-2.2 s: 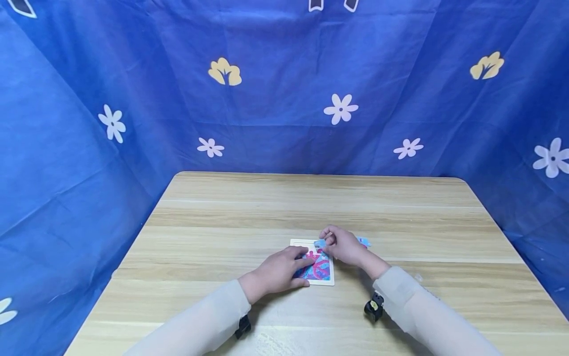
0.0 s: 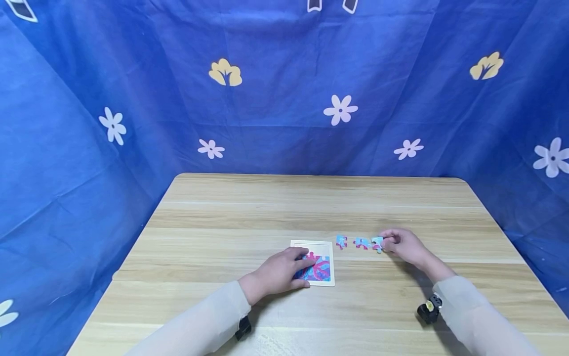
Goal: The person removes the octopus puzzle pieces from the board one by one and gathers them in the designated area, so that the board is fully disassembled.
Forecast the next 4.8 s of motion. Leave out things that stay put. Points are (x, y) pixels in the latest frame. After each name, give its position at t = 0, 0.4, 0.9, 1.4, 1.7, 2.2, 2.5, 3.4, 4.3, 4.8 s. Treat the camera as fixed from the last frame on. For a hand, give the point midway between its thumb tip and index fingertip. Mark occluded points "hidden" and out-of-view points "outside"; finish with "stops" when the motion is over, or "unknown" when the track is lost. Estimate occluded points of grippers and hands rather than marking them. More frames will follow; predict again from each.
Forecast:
right hand: (366, 241) (371, 244) (372, 245) (366, 239) (356, 238) (332, 243) (319, 245) (293, 250) (288, 258) (290, 258)

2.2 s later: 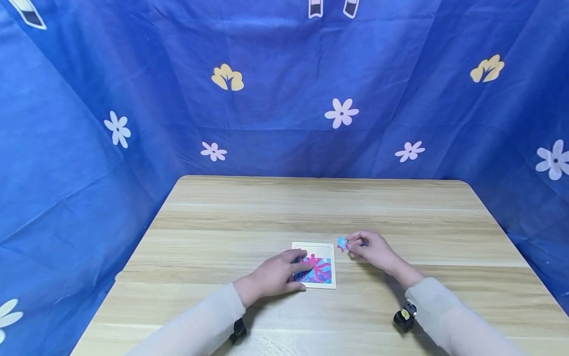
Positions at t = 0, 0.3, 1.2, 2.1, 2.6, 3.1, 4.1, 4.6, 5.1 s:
blue and pink edge puzzle piece: hidden hidden (301, 262) (301, 262) (301, 261) (302, 260) (314, 255) (332, 255) (345, 261)
left hand: (294, 279) (289, 280) (280, 283) (279, 281) unknown
right hand: (334, 245) (320, 247) (295, 251) (290, 259) (291, 260) (291, 260) (303, 255) (322, 255) (335, 260)

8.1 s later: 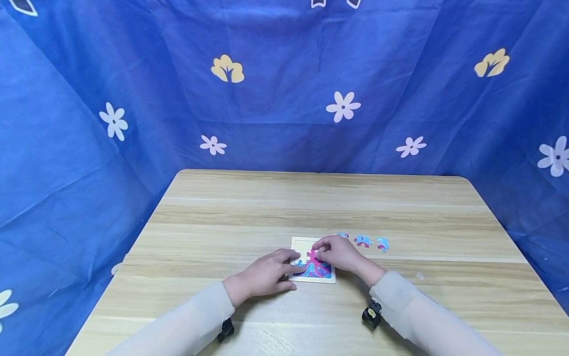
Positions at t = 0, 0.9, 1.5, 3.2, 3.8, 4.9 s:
pink center puzzle piece: (313, 257) (314, 255) (324, 252) (361, 259) (363, 258) hidden
right hand: (299, 254) (301, 250) (312, 246) (350, 254) (351, 252) (321, 248)

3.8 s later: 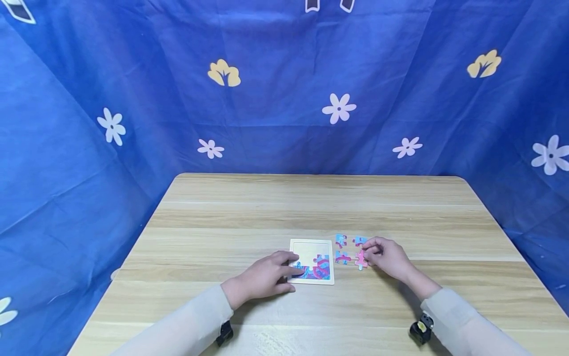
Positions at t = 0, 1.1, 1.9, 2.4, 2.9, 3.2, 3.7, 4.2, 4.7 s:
pink and blue striped edge puzzle piece: (323, 260) (323, 260) (323, 260) (322, 260) (321, 261) (322, 260) (329, 255) (344, 254) (359, 255)
left hand: (284, 282) (290, 282) (301, 291) stops
right hand: (350, 254) (321, 251) (309, 254) (307, 255) (305, 258) (306, 258) (313, 251) (328, 250) (344, 252)

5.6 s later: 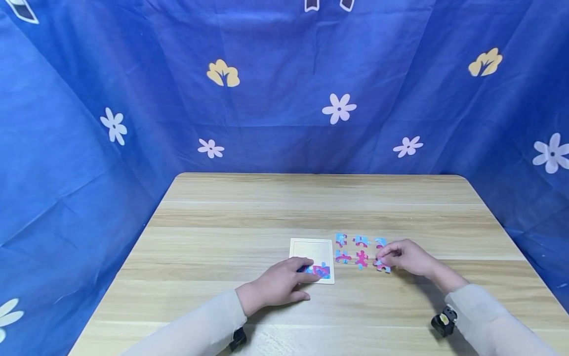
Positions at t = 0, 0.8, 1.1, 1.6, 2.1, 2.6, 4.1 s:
left hand: (300, 289) (300, 289) (300, 289) (298, 289) (284, 288) (273, 288) (268, 284)
right hand: (365, 260) (368, 257) (362, 256) (338, 254) (313, 257) (296, 261) (281, 265)

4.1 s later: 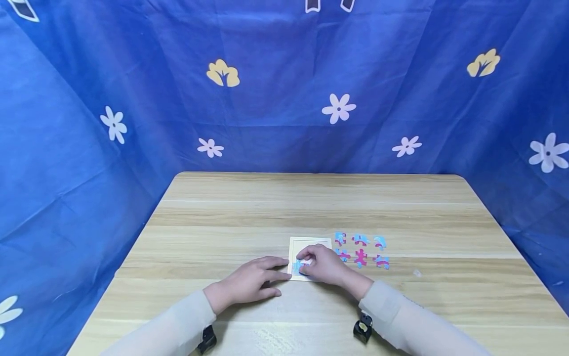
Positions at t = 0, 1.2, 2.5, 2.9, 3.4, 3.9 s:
blue patterned corner puzzle piece: (298, 268) (299, 267) (301, 261) (309, 258) (327, 260) (343, 268)
right hand: (284, 268) (284, 268) (288, 256) (296, 254) (314, 257) (330, 263)

